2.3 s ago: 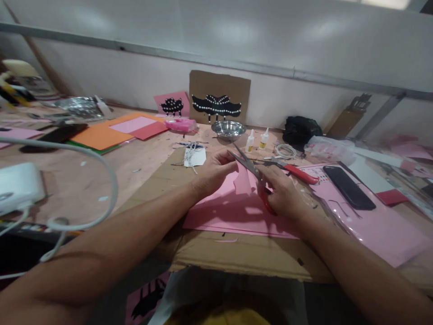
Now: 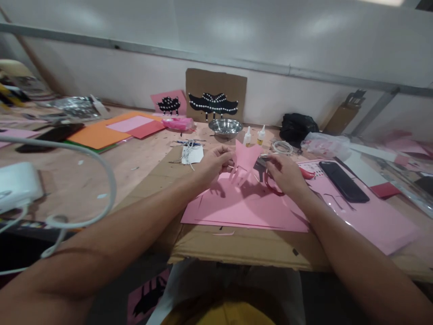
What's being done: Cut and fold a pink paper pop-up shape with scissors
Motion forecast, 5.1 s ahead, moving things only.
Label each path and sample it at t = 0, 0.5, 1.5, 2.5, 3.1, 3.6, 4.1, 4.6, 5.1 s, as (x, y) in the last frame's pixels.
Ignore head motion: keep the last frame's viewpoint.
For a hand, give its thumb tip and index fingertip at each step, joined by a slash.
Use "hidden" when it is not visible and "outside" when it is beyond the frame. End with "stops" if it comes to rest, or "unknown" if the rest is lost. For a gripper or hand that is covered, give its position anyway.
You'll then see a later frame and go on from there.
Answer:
pink paper cutout shape: (246, 160) (247, 163) (251, 164) (243, 167) (247, 183) (252, 189) (255, 191) (256, 196) (256, 196)
left hand: (239, 157)/(233, 157) (246, 161)/(241, 163) (257, 172)/(247, 163) unknown
right hand: (267, 164)/(264, 162) (247, 176)/(249, 163) (248, 169)/(245, 172) (252, 176)/(253, 180) (256, 188)/(262, 199) (270, 174)/(271, 178) unknown

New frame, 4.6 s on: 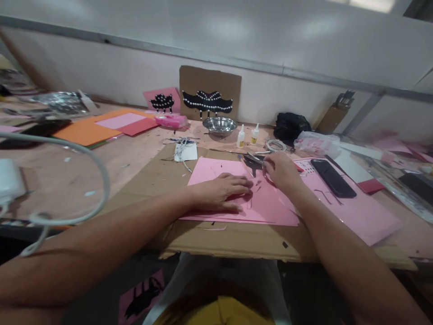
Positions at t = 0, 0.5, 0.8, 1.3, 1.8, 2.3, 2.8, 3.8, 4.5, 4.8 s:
pink paper cutout shape: (250, 191) (250, 191) (250, 191) (249, 187) (246, 189) (245, 192) (244, 196) (242, 189) (245, 191) (241, 188)
wooden pencil with blue end: hidden hidden (246, 162) (276, 145) (274, 156) (269, 160) (279, 159) (275, 171) stops
smaller pink paper sheet: (233, 200) (233, 200) (233, 200) (233, 200) (233, 200) (233, 200) (231, 200) (233, 189) stops
left hand: (244, 212)/(254, 197) (245, 216)/(256, 192) (245, 216)/(255, 192) (250, 195)/(252, 192) (235, 193)/(244, 194) (236, 193)/(242, 196) (240, 182)/(243, 183) (231, 171)/(232, 172) (238, 185)/(240, 190) (222, 156)/(221, 160)
right hand: (266, 163)/(263, 167) (250, 171)/(252, 176) (254, 169)/(251, 174) (264, 145)/(266, 150) (257, 153)/(261, 159) (253, 155)/(248, 162) (266, 149)/(259, 147) (256, 158)/(251, 161) (256, 157)/(251, 157) (254, 160)/(249, 160)

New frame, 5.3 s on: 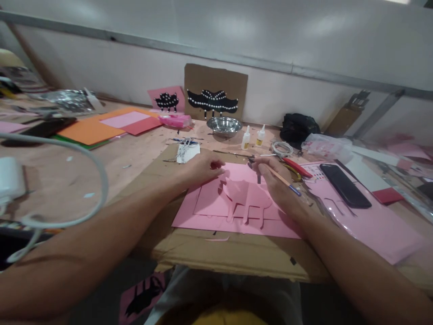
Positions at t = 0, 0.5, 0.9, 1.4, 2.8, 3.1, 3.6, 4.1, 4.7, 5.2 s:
pink paper cutout shape: (246, 197) (246, 197) (246, 197) (246, 197) (243, 172) (244, 171) (243, 170) (241, 168) (209, 137) (218, 143)
wooden pencil with blue end: (281, 180) (279, 175) (279, 175) (278, 175) (286, 171) (287, 173) (288, 174) (289, 175) (264, 189) (248, 201)
left hand: (223, 171)/(223, 172) (225, 173)/(222, 176) (226, 173)/(223, 177) (227, 166)/(223, 173) (236, 159)/(233, 160) (239, 165)/(232, 165) (233, 157)/(228, 161) (237, 162)/(229, 165) (208, 141)/(202, 144) (217, 148)/(205, 155)
right hand: (262, 167)/(254, 167) (266, 166)/(256, 167) (266, 166)/(255, 169) (266, 165)/(259, 167) (259, 166)/(261, 161) (259, 166)/(261, 160) (259, 165)/(260, 160) (261, 159)/(261, 158) (241, 185)/(234, 169) (230, 206)/(227, 177)

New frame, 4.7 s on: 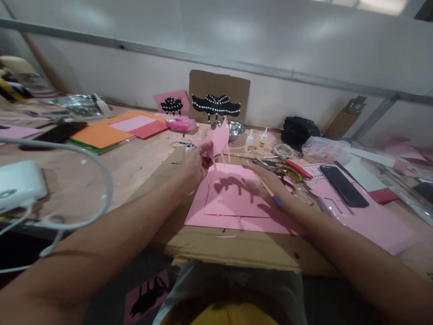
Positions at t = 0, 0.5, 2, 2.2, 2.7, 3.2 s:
pink paper cutout shape: (216, 142) (225, 147) (244, 172) (243, 176) (241, 184) (247, 187)
wooden pencil with blue end: (268, 190) (252, 201) (284, 179) (309, 179) (270, 186) (272, 191)
left hand: (215, 144)/(209, 148) (223, 151)/(212, 158) (238, 170)/(232, 175) (243, 179)/(236, 184) (237, 165)/(238, 165) (248, 180)/(245, 186)
right hand: (247, 185)/(240, 171) (235, 205)/(232, 179) (282, 172)/(279, 167) (285, 158)/(278, 155) (254, 176)/(246, 174) (257, 179)/(252, 165)

